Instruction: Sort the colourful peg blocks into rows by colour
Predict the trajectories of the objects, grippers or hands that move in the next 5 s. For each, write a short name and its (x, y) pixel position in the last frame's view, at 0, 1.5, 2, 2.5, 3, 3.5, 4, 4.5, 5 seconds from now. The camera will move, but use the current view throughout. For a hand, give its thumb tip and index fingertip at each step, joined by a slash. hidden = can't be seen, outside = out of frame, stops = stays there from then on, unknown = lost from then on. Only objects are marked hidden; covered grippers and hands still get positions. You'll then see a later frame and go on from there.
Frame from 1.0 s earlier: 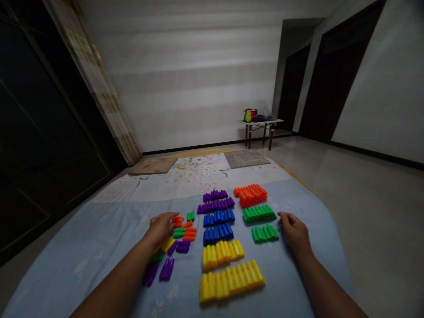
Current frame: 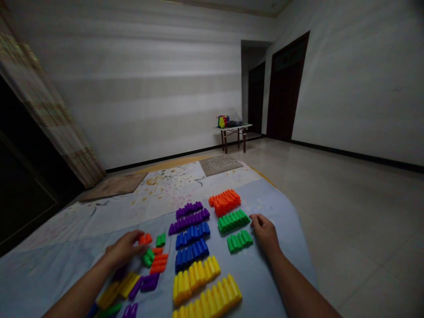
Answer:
single orange peg: (158, 251) (158, 251) (158, 251) (158, 251) (158, 255) (168, 239) (167, 247) (166, 252) (166, 252)

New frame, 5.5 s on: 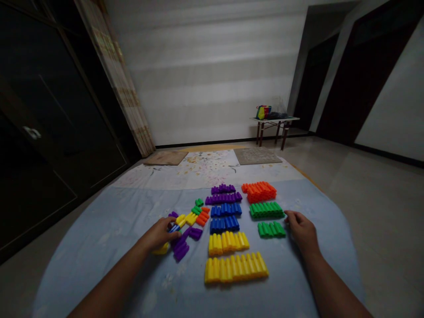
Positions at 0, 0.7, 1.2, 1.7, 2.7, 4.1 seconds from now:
yellow peg block: (190, 218) (192, 216) (184, 220) (175, 205) (211, 220) (277, 249)
yellow peg block: (181, 220) (182, 216) (175, 214) (164, 210) (195, 225) (201, 230)
left hand: (180, 233)/(179, 223) (180, 216)/(179, 220) (172, 217)/(172, 217) (162, 212)/(158, 208) (196, 232)/(191, 222) (197, 234)/(196, 224)
right hand: (288, 212)/(284, 214) (288, 211)/(283, 213) (288, 212)/(285, 213) (288, 212)/(284, 214) (204, 217)/(205, 215) (277, 244)/(276, 240)

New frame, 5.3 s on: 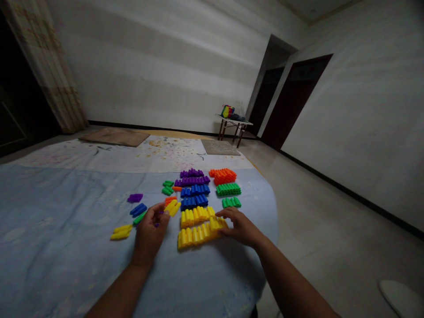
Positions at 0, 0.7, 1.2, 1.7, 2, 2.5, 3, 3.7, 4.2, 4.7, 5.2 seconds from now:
single green peg: (139, 218) (139, 218) (139, 218) (139, 218) (139, 218) (139, 218) (139, 218) (139, 218) (139, 218) (139, 218) (131, 227)
yellow peg block: (173, 208) (172, 208) (161, 223) (162, 221) (196, 207) hidden hidden (188, 216) stops
yellow double peg block: (121, 232) (121, 232) (121, 232) (121, 232) (121, 232) (121, 232) (121, 232) (122, 232) (122, 233) (124, 221) (119, 222)
left hand: (168, 211)/(164, 204) (170, 213)/(164, 203) (165, 223)/(160, 212) (163, 225)/(164, 211) (194, 214)/(197, 200) (214, 215)/(209, 203) (204, 207)/(202, 199) (132, 236)/(131, 225) (126, 237)/(126, 233) (131, 220)/(124, 221) (130, 225)/(121, 216)
right hand: (220, 233)/(215, 216) (237, 204)/(235, 204) (236, 207)/(234, 208) (237, 206)/(234, 208) (237, 206)/(234, 207) (237, 206)/(233, 208) (237, 207)/(234, 208) (237, 206)/(235, 207) (243, 192)/(242, 192) stops

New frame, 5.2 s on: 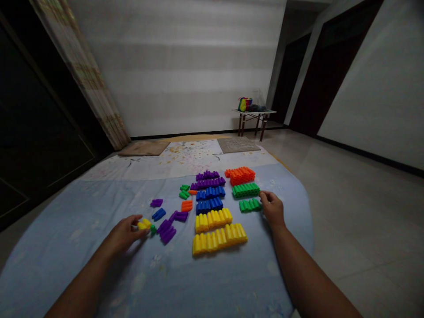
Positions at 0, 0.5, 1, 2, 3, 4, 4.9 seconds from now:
single green peg: (153, 230) (157, 227) (157, 227) (157, 225) (157, 225) (181, 197) (240, 184)
yellow double peg block: (144, 224) (207, 231) (212, 236) (221, 234) stops
left hand: (151, 229)/(146, 219) (207, 240)/(208, 223) (220, 247)/(222, 228) (157, 228)/(159, 222) (156, 232)/(160, 221) (184, 204)/(181, 194) (243, 192)/(239, 184)

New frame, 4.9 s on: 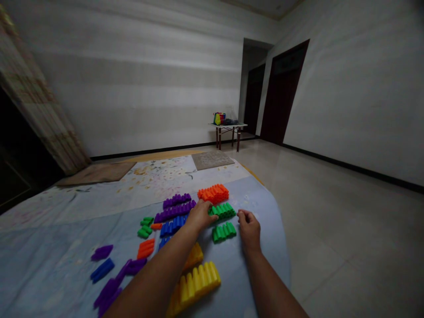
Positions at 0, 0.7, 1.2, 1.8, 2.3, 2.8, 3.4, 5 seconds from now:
green double peg block: (144, 231) (146, 234) (138, 234) (141, 234) (148, 216) (226, 205) stops
green double peg block: (147, 221) (147, 221) (147, 221) (147, 221) (147, 221) (147, 221) (147, 221) (139, 229)
left hand: (217, 218)/(214, 208) (142, 235)/(151, 228) (142, 233)/(136, 232) (143, 240)/(144, 231) (159, 219)/(155, 210) (226, 211)/(227, 199) (228, 208)/(221, 196) (141, 229)/(139, 223)

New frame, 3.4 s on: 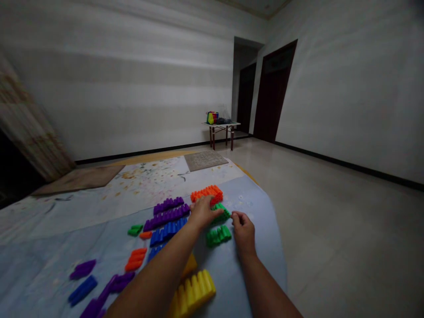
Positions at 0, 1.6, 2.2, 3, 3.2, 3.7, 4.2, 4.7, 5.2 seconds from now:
green double peg block: (135, 231) (127, 239) (206, 215) (206, 214) (207, 210) (212, 210) (206, 214) stops
left hand: (223, 211)/(215, 198) (130, 240)/(128, 232) (211, 221)/(211, 209) (204, 224)/(205, 211) (208, 217)/(207, 205) (213, 217)/(212, 205) (202, 217)/(202, 213) (205, 218)/(206, 213) (207, 217)/(209, 209)

